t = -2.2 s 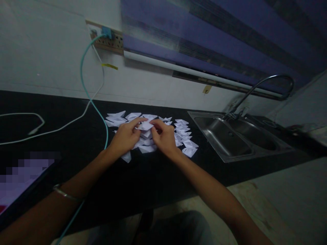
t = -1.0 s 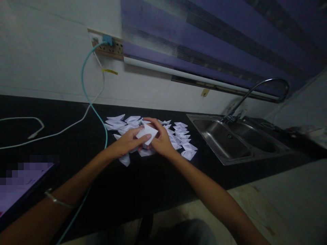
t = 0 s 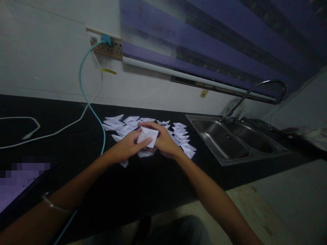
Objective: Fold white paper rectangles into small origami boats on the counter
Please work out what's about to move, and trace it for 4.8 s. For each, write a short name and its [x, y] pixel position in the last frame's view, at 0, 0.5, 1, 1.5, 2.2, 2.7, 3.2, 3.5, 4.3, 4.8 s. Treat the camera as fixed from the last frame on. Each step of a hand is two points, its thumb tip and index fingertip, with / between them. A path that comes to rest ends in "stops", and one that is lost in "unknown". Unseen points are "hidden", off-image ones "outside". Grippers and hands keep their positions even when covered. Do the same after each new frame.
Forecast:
white paper being folded into a boat: [148, 137] [143, 138] [144, 132] [143, 137] [136, 136] [136, 134] [142, 128] [140, 131] [140, 130] [141, 127]
left hand: [153, 140]/[152, 143] [149, 143]/[147, 147] [139, 132]/[144, 132] [142, 137]/[145, 127] [141, 139]/[136, 129] [139, 134]/[137, 132] [140, 131]/[142, 129] [145, 137]/[142, 140] [137, 126]/[133, 143] [138, 133]/[139, 123]
right hand: [144, 140]/[139, 126] [148, 137]/[144, 131] [150, 128]/[148, 125] [146, 130]/[145, 126] [142, 134]/[139, 132] [143, 132]/[141, 135] [148, 126]/[146, 130] [146, 129]/[145, 133] [147, 128]/[143, 125] [148, 128]/[147, 122]

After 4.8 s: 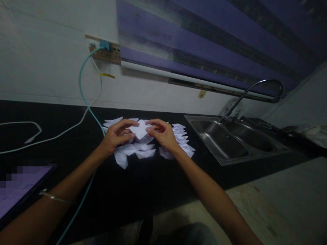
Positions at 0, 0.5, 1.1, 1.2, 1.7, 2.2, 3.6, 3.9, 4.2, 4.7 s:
left hand: [137, 135]/[138, 125] [138, 136]/[139, 129] [137, 132]/[137, 132] [137, 133]/[138, 132] [138, 137]/[139, 129] [138, 138]/[140, 130] [137, 132]/[137, 128] [138, 134]/[137, 127] [140, 134]/[139, 139] [139, 132]/[141, 135]
right hand: [147, 129]/[146, 124] [145, 135]/[143, 124] [145, 135]/[142, 128] [145, 137]/[142, 127] [145, 138]/[142, 129] [144, 139]/[142, 128] [145, 132]/[147, 126] [145, 133]/[148, 127] [143, 134]/[147, 132] [140, 136]/[142, 138]

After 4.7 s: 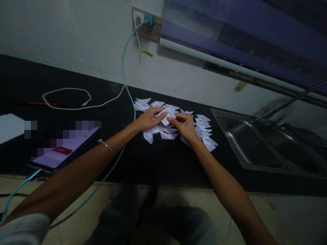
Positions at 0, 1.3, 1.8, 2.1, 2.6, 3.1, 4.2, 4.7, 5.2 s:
white paper being folded into a boat: [167, 116] [171, 112] [173, 114] [174, 115] [173, 115] [169, 110] [169, 114] stops
left hand: [167, 114]/[167, 118] [167, 113]/[165, 112] [171, 117]/[168, 115] [169, 116]/[168, 115] [168, 116]/[169, 114] [165, 113]/[164, 110] [167, 112]/[165, 114] [167, 115]/[166, 105] [170, 117]/[167, 109]
right hand: [168, 118]/[168, 120] [172, 117]/[171, 113] [170, 117]/[170, 114] [173, 116]/[171, 118] [176, 119]/[171, 114] [173, 117]/[172, 112] [173, 115]/[174, 116] [173, 115]/[178, 109] [172, 116]/[173, 118]

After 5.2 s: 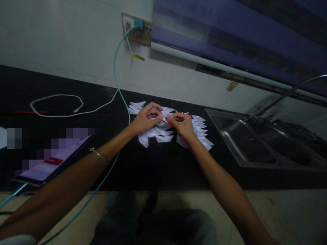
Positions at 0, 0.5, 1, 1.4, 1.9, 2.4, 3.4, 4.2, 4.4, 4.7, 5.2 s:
left hand: [164, 120]/[161, 112] [165, 122]/[164, 128] [166, 126]/[161, 133] [167, 127]/[157, 133] [161, 122]/[160, 118] [157, 120]/[163, 119] [163, 119]/[160, 121] [163, 117]/[157, 126] [163, 117]/[156, 126] [163, 117]/[156, 126] [162, 114]/[158, 118]
right hand: [166, 118]/[168, 121] [163, 120]/[166, 121] [163, 131]/[165, 128] [163, 130]/[166, 129] [165, 123]/[164, 126] [164, 117]/[161, 124] [160, 126]/[165, 126] [166, 118]/[163, 125] [166, 118]/[163, 125] [166, 118]/[162, 123] [169, 115]/[167, 116]

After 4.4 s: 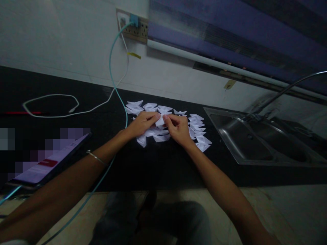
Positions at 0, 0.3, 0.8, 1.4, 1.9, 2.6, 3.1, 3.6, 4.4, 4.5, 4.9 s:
white paper being folded into a boat: [160, 121] [160, 121] [160, 119] [162, 119] [163, 109] [157, 112] [154, 115] [156, 119] [160, 120] stops
left hand: [160, 116]/[153, 125] [161, 116]/[154, 125] [159, 113]/[155, 117] [162, 114]/[161, 114] [156, 104]/[156, 104] [163, 115]/[160, 119] [160, 122]/[163, 116] [161, 123]/[163, 121] [161, 118]/[153, 131] [161, 119]/[151, 132] [161, 114]/[152, 132]
right hand: [163, 117]/[161, 124] [163, 117]/[160, 122] [166, 114]/[164, 115] [167, 114]/[165, 114] [175, 107]/[173, 108] [171, 110]/[170, 109] [163, 123]/[158, 118] [160, 124]/[159, 123] [163, 121]/[164, 119] [162, 122]/[161, 123] [161, 122]/[161, 126]

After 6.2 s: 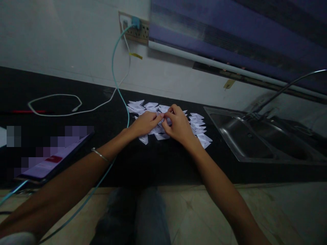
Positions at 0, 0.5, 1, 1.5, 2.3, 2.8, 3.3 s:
white paper being folded into a boat: [161, 119] [159, 120] [143, 107] [134, 109] [152, 110] [158, 107] [163, 103]
white origami boat: [150, 130] [150, 130] [143, 126] [137, 123] [140, 120] [146, 121] [145, 125]
right hand: [164, 120]/[162, 119] [163, 121]/[161, 123] [147, 109]/[145, 109] [136, 108]/[136, 111] [155, 113]/[152, 113] [160, 111]/[159, 112] [164, 107]/[162, 108]

